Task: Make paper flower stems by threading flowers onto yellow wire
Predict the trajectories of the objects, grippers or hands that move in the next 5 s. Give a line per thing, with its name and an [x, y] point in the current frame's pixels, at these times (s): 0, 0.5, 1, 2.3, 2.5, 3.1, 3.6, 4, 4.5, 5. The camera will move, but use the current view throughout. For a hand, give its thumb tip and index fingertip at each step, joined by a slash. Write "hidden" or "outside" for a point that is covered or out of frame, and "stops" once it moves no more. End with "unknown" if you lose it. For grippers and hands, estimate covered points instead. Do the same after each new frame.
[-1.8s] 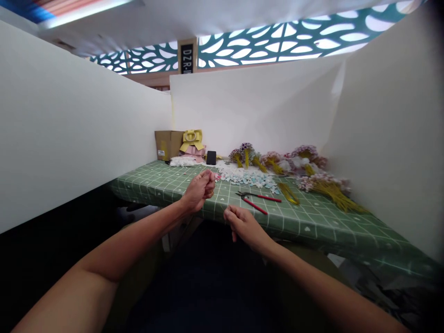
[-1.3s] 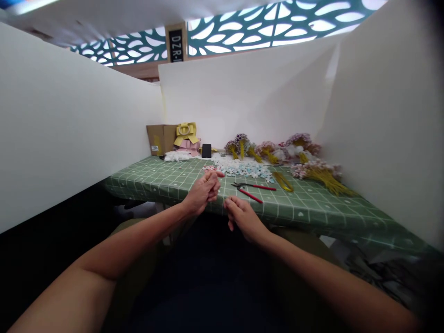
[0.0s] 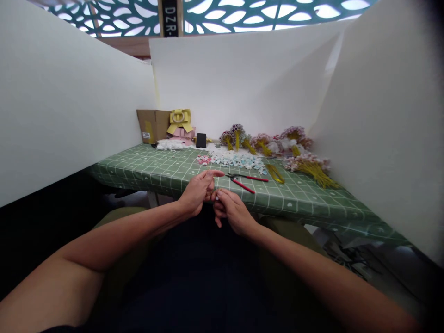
yellow wire with small white flower: [215, 194] [215, 195] [208, 192] [217, 185] [217, 187] [216, 189] [209, 191] [204, 190] [207, 190] [205, 195]
left hand: [215, 170]/[224, 175] [215, 170]/[221, 176] [207, 161]/[209, 169] [222, 181]/[217, 185] [222, 181]/[216, 184] [222, 182]/[216, 184] [213, 170]/[213, 178] [205, 159]/[203, 167] [203, 156]/[202, 165] [203, 156]/[202, 165]
right hand: [216, 192]/[214, 200] [216, 195]/[215, 200] [210, 201]/[211, 205] [218, 188]/[218, 197] [217, 190]/[215, 197] [216, 192]/[214, 198] [209, 199]/[212, 206] [209, 199]/[209, 207] [210, 201]/[212, 207] [209, 202]/[214, 211]

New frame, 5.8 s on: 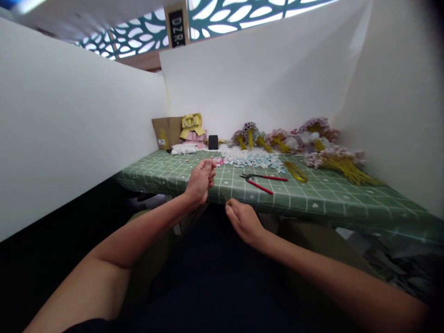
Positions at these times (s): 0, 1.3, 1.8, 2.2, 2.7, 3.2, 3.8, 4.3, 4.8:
yellow wire with small white flower: [220, 190] [219, 190] [229, 192] hidden hidden hidden [221, 195] [220, 210] [228, 199]
left hand: [213, 159]/[214, 166] [214, 155]/[216, 162] [230, 175]/[232, 179] [238, 192]/[237, 191] [237, 191]/[237, 192] [237, 189]/[239, 192] [238, 193]/[234, 197] [232, 203]/[234, 204] [239, 201]/[231, 201]
right hand: [227, 206]/[229, 213] [229, 206]/[229, 212] [232, 198]/[235, 206] [234, 197]/[233, 203] [234, 194]/[232, 200] [236, 193]/[226, 190] [234, 199]/[227, 180] [234, 205]/[228, 187] [234, 204]/[225, 185]

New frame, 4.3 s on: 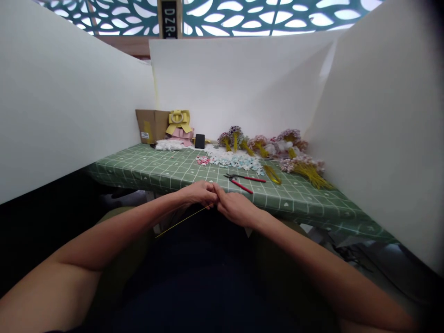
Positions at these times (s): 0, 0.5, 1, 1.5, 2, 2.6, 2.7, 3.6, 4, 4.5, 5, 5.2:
yellow wire with small white flower: [205, 208] [213, 197] [221, 181] stops
left hand: [217, 201]/[218, 202] [224, 199]/[216, 200] [224, 179]/[218, 184] [224, 180]/[222, 183] [224, 181]/[220, 184] [225, 182]/[219, 185] [224, 183]/[220, 185] [223, 182]/[221, 186] [222, 180]/[219, 186] stops
right hand: [219, 203]/[214, 186] [218, 202]/[211, 184] [222, 186]/[222, 180] [223, 185]/[223, 177] [223, 185]/[225, 178] [223, 187]/[223, 180] [223, 187]/[222, 181] [224, 186]/[223, 181] [223, 187]/[222, 182] [223, 185]/[222, 183] [222, 185]/[222, 186] [223, 179]/[221, 189]

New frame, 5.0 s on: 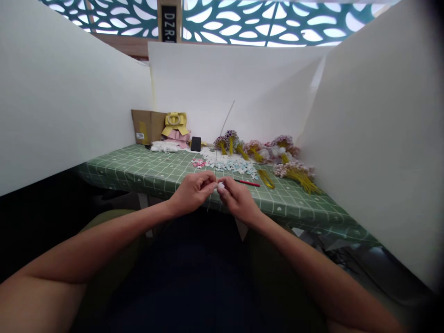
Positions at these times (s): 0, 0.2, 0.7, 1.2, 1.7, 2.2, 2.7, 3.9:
left hand: [216, 184]/[214, 190] [216, 185]/[212, 190] [216, 182]/[213, 188] [215, 181]/[212, 188] [217, 181]/[213, 189] [217, 180]/[213, 189] [214, 179]/[210, 187] [213, 177]/[213, 175]

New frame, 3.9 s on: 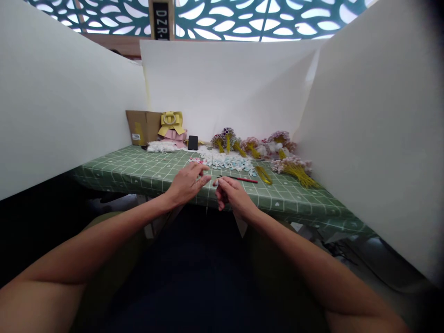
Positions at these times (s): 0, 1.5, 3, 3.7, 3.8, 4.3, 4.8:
red-handled pliers: [239, 179] [236, 184] [222, 179] stops
yellow wire with small white flower: [214, 182] [195, 184] [193, 170] [192, 170] [192, 170] [194, 170] [195, 167]
left hand: [209, 176]/[209, 173] [197, 179]/[199, 186] [192, 174]/[200, 167] [193, 174]/[205, 165] [194, 174]/[204, 165] [193, 173]/[203, 165] [188, 164]/[197, 158]
right hand: [218, 179]/[215, 185] [237, 190]/[237, 187] [225, 190]/[218, 177] [223, 190]/[219, 172] [224, 189]/[220, 172] [222, 190]/[217, 176] [221, 187]/[220, 172]

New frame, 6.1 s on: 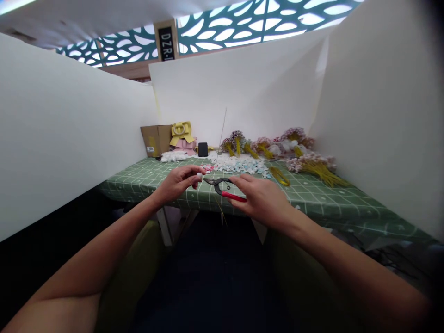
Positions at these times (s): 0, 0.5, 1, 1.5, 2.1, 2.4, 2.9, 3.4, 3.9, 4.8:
red-handled pliers: [226, 187] [228, 188] [238, 176] [251, 185] stops
yellow wire with small white flower: [203, 179] [205, 180] [192, 176] [200, 187] [217, 206] [210, 208] [201, 206] [201, 203] [205, 194] [209, 182]
left hand: [201, 177]/[206, 175] [202, 181]/[204, 174] [195, 177]/[194, 176] [204, 183]/[202, 184] [219, 202]/[219, 202] [221, 200]/[223, 202] [196, 174]/[196, 182] [189, 171]/[189, 180] [186, 167]/[187, 174] [186, 163]/[189, 168]
right hand: [230, 197]/[229, 183] [230, 197]/[226, 188] [236, 185]/[239, 175] [242, 188]/[247, 183] [215, 199]/[214, 209] [210, 211]/[215, 222] [209, 214]/[210, 219] [213, 214]/[212, 217] [224, 201]/[224, 203] [234, 191]/[233, 194]

